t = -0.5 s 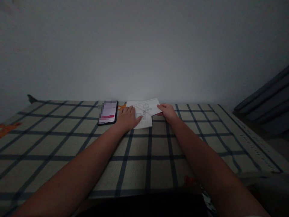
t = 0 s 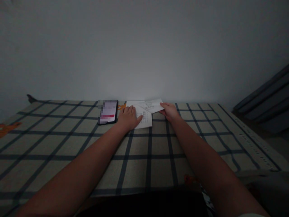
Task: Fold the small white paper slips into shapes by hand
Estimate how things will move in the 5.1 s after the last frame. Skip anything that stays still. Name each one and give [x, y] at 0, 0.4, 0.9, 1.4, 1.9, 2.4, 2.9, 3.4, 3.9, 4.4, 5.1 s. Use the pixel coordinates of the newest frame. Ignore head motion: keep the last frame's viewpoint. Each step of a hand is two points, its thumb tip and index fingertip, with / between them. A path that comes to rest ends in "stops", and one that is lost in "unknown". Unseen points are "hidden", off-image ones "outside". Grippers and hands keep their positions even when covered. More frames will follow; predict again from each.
white printed paper slip: [152, 107] [153, 107] [156, 103] [153, 102] [158, 98] [165, 95] [153, 99] [138, 106] [143, 110] stops
left hand: [142, 115]/[135, 108] [142, 115]/[135, 108] [142, 115]/[135, 108] [141, 115]/[140, 110] [144, 117]/[138, 110] [142, 115]/[135, 109] [141, 114]/[140, 111] [131, 99]/[141, 99] [137, 105]/[141, 102] [149, 113]/[148, 107] [145, 112]/[145, 105]
right hand: [160, 104]/[159, 105] [160, 104]/[160, 104] [165, 103]/[164, 102] [163, 102]/[162, 103] [167, 102]/[167, 103] [173, 101]/[173, 102] [162, 102]/[163, 103] [150, 115]/[148, 116] [144, 125]/[144, 121] [152, 108]/[153, 109] [153, 108]/[152, 110]

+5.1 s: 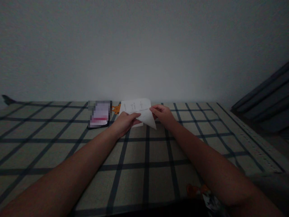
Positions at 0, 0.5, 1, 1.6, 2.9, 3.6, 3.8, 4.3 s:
white printed paper slip: [140, 110] [140, 109] [140, 110] [141, 109] [143, 109] [139, 107] [136, 105] [137, 104]
left hand: [142, 114]/[141, 105] [141, 111]/[140, 107] [140, 110]/[140, 108] [140, 109]/[137, 113] [134, 104]/[138, 108] [140, 111]/[140, 115] [138, 109]/[137, 114] [142, 111]/[141, 113]

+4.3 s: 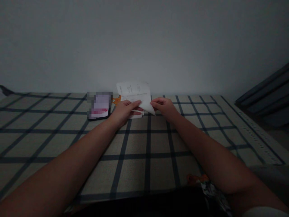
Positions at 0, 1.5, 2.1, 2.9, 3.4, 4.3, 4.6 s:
white printed paper slip: [137, 95] [133, 93] [131, 92] [129, 92] [126, 90] [125, 91] [122, 89]
left hand: [142, 102]/[141, 104] [145, 107]/[143, 111] stops
right hand: [150, 103]/[150, 105] [148, 104]/[149, 107] [147, 105]/[148, 107] [146, 109]/[146, 112] [146, 108]/[147, 111] [145, 111]/[147, 114] [147, 107]/[147, 111]

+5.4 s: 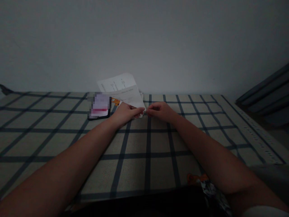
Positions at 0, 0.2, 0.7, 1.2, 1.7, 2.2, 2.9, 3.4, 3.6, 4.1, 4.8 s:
white printed paper slip: [125, 89] [133, 95] [139, 96] [139, 97] [140, 98] [141, 97] [143, 97] stops
left hand: [145, 109]/[142, 113] [148, 118]/[145, 118] [147, 110]/[146, 113] [143, 103]/[141, 107] [143, 104]/[141, 107] [143, 101]/[143, 104] [140, 99]/[138, 103] [136, 97]/[133, 98] [135, 97]/[132, 98] [132, 96]/[128, 95] [139, 99]/[137, 103]
right hand: [146, 111]/[148, 116] [146, 106]/[145, 106] [150, 101]/[150, 105] [149, 101]/[148, 103] [150, 100]/[149, 104] [151, 98]/[150, 101] [152, 98]/[151, 100] stops

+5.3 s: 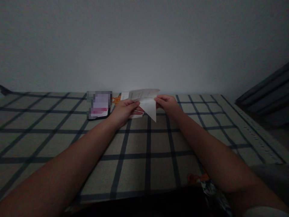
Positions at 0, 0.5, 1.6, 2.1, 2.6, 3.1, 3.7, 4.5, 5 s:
white printed paper slip: [146, 101] [146, 101] [142, 97] [140, 96] [141, 96] [142, 93] [145, 88] [147, 88] [148, 89]
left hand: [141, 103]/[142, 104] [141, 105]/[142, 107] [143, 106]/[141, 108] [142, 105]/[140, 107] [145, 105]/[142, 110] [147, 107]/[143, 113] stops
right hand: [153, 99]/[154, 103] [154, 98]/[154, 102] [152, 100]/[151, 103] [149, 105]/[149, 108] [149, 105]/[149, 108] [149, 104]/[150, 107] stops

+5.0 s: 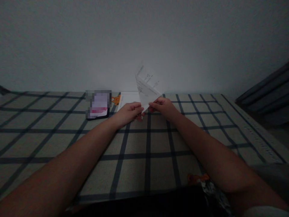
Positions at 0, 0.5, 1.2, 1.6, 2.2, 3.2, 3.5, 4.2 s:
white printed paper slip: [147, 88] [151, 86] [153, 84] [156, 82] [153, 84] [144, 97] [144, 93] [143, 99]
left hand: [146, 109]/[144, 113] [147, 110]/[145, 113] [147, 111]/[144, 113] [146, 110]/[147, 108] [144, 111]/[145, 114] [143, 106]/[139, 112] [144, 108]/[142, 109] [141, 101]/[138, 104]

